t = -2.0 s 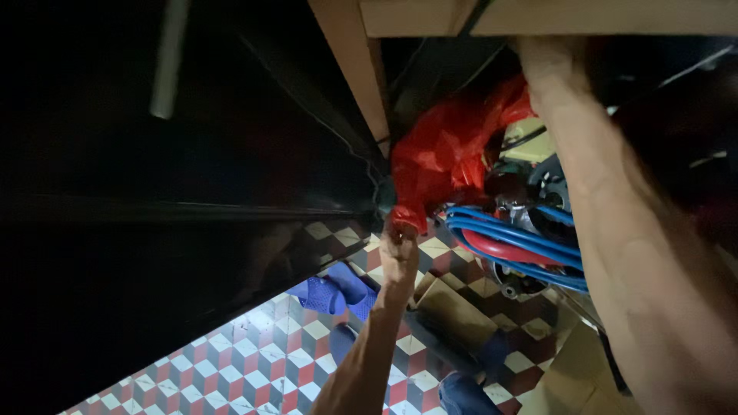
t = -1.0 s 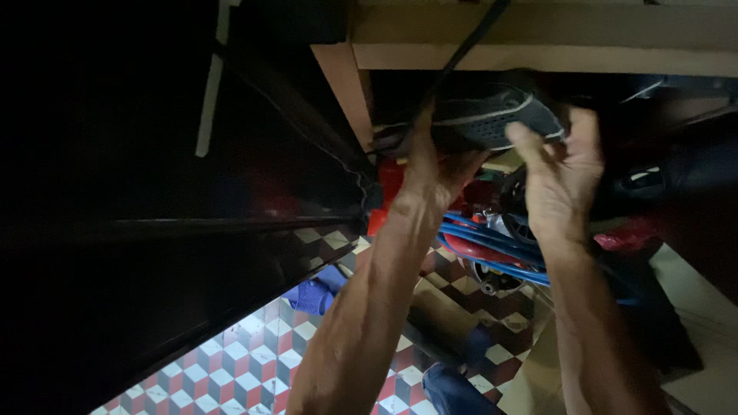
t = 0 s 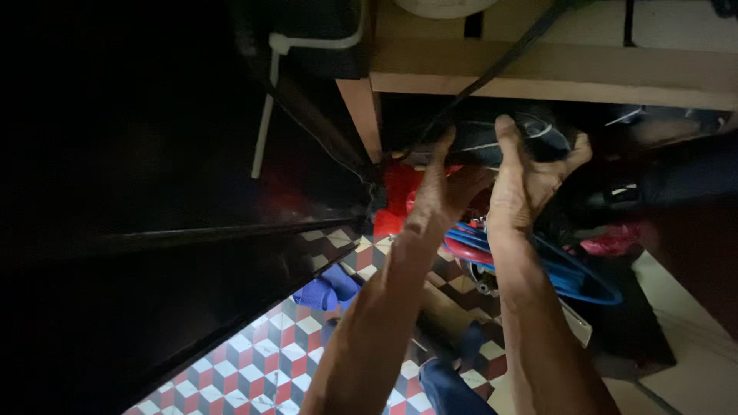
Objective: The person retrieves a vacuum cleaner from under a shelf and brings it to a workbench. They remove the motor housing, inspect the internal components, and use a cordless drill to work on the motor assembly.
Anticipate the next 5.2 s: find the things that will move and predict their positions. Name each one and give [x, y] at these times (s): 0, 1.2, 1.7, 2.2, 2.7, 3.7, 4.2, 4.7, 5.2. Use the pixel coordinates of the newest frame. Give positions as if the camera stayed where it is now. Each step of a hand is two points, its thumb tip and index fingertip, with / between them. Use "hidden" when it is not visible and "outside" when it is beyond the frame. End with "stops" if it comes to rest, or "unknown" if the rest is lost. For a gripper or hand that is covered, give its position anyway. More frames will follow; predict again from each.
black appliance body with exposed motor: [498, 138] [502, 147] [461, 294] outside outside outside outside outside outside
left hand: [448, 113]/[487, 124] [479, 111]/[446, 101] [409, 272]/[463, 278] outside outside outside unknown
right hand: [505, 117]/[578, 118] [537, 144]/[577, 128] [502, 409]/[568, 389] outside outside outside outside outside outside

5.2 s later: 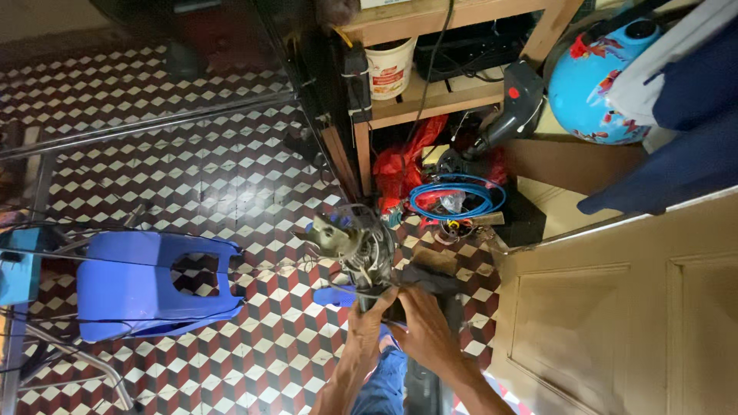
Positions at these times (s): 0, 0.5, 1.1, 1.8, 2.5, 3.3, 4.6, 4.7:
black appliance body with exposed motor: [381, 290] [379, 303] [377, 299] [309, 352] [310, 385] outside outside outside
cream paneled wooden door: [646, 317] [646, 317] [646, 317] [646, 317] [679, 375] [512, 245] hidden hidden
left hand: [391, 293]/[388, 286] [386, 322]/[366, 301] [385, 315]/[379, 298] [318, 373]/[309, 362] [329, 399]/[322, 386] outside outside outside
right hand: [396, 323]/[398, 294] [407, 174]/[393, 186] [527, 213]/[522, 208] outside outside [405, 310]/[416, 270] outside outside

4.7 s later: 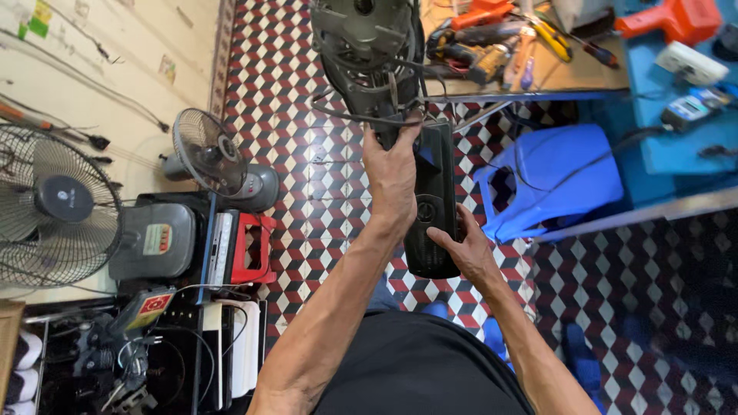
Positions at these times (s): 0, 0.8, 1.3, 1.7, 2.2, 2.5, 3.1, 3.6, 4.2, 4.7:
black appliance body with exposed motor: [398, 115] [235, 17] outside outside outside outside outside outside outside outside
orange soldering gun: [482, 14] [482, 14] [482, 14] [482, 14] [482, 14] [482, 14] [482, 14] [450, 76] [450, 96] [508, 109]
blue-handled screwdriver: [527, 69] [527, 69] [527, 69] [527, 69] [527, 69] [527, 69] [527, 69] [527, 69] [527, 69] [507, 59]
left hand: [415, 120]/[402, 107] outside outside outside outside outside outside outside outside outside
right hand: [433, 229]/[452, 204] [347, 60]/[353, 63] outside outside outside outside outside [440, 45]/[448, 70] [436, 49]/[438, 63] [503, 33]/[499, 50]

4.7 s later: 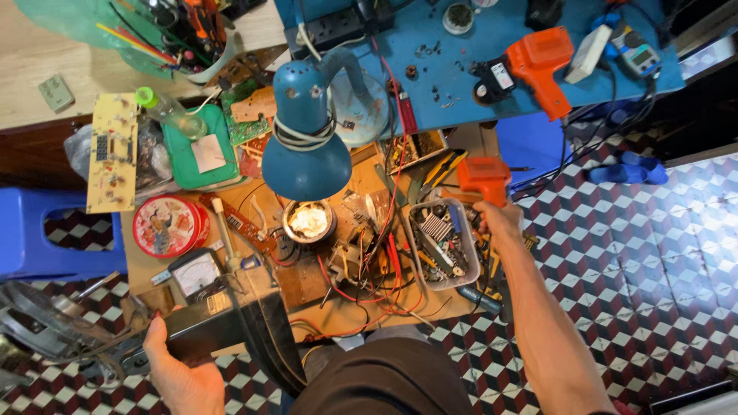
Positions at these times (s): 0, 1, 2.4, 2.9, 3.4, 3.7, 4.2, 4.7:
black appliance body with exposed motor: [138, 346] [148, 354] [161, 312] [128, 348] outside outside outside [18, 403]
orange soldering gun: [484, 179] [467, 175] stops
black analog multimeter: [198, 278] [198, 278] [198, 278] [198, 278] [198, 278] [198, 278] [166, 273] [202, 302]
blue-handled screwdriver: [472, 205] [452, 230] hidden [420, 209] [420, 209] [420, 209] hidden hidden
left hand: [151, 324]/[171, 310] [167, 331]/[172, 318] [168, 294]/[175, 290] [129, 337]/[131, 332] outside outside outside [44, 382]/[70, 375]
right hand: [471, 196]/[481, 198] [425, 255]/[437, 240] [260, 256]/[274, 243] [225, 262]/[240, 258] [248, 332]/[261, 330] [193, 309]/[211, 288] [134, 299]/[173, 244] [170, 333]/[219, 281]

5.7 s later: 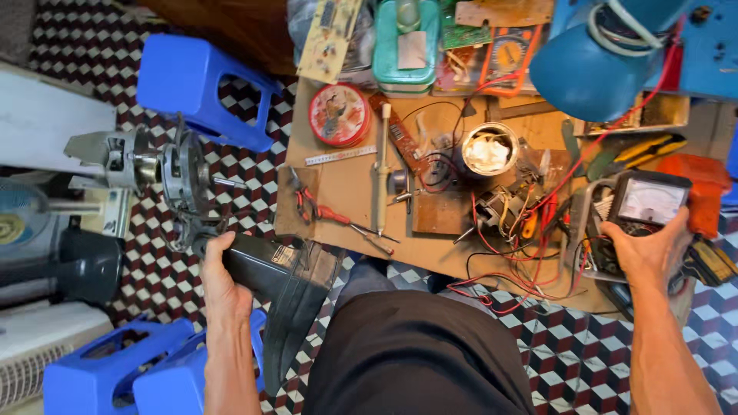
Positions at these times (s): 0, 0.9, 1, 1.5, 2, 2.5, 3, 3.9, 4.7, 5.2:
black appliance body with exposed motor: [208, 236] [178, 233] [180, 239] [193, 248] [249, 188] [333, 181] [377, 194] [377, 183] stops
black analog multimeter: [646, 214] [618, 220] stops
red-handled screwdriver: [341, 220] [347, 219] [349, 222] [360, 174] [341, 199] [328, 191] stops
left hand: [225, 236]/[230, 234] [193, 234]/[200, 234] [195, 239]/[201, 237] [204, 248]/[208, 247] [262, 194]/[266, 184] [338, 201]/[336, 184] [388, 210]/[382, 197] [386, 186]/[387, 186] [396, 193]/[392, 183] [395, 191]/[385, 181]
right hand: [599, 221]/[692, 201] [352, 229]/[355, 217] [356, 227]/[358, 216] [351, 179]/[359, 176] [366, 237]/[366, 238] [424, 204]/[423, 197] [471, 180]/[475, 162] [437, 174]/[423, 179] [441, 173]/[431, 167] [439, 170]/[433, 163]

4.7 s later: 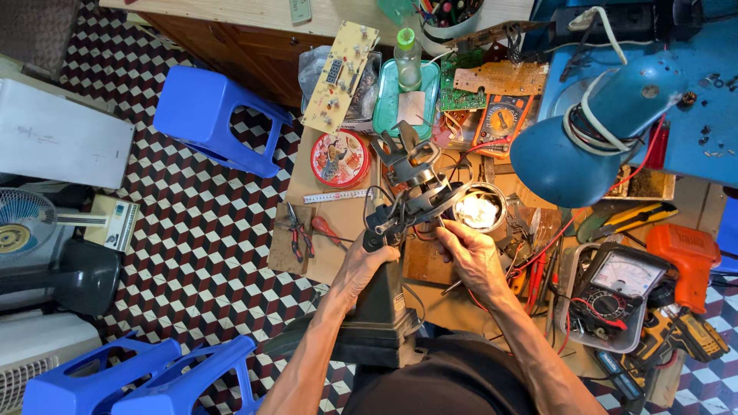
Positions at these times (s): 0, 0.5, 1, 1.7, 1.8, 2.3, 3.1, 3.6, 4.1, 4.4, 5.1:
black appliance body with exposed motor: [381, 236] [377, 236] [378, 237] [379, 248] [379, 247] [380, 248] [383, 243] [383, 249] [378, 245] [383, 244] [428, 232]
left hand: [394, 252]/[391, 240] [394, 250]/[384, 237] [394, 249]/[378, 235] [395, 259]/[368, 235] [394, 259]/[368, 236] [394, 260]/[370, 236] [395, 257]/[376, 235] [395, 261]/[370, 241] [392, 259]/[368, 237] [399, 264]/[385, 238] [437, 251]/[433, 224]
right hand: [441, 234]/[432, 225] [439, 231]/[433, 223] [442, 228]/[437, 218] [438, 236]/[432, 225] [438, 237]/[433, 226] [440, 233]/[438, 230] [439, 237]/[436, 225] [435, 241]/[434, 233] [432, 198]/[438, 192] [445, 213]/[451, 210] [499, 217]/[504, 212]

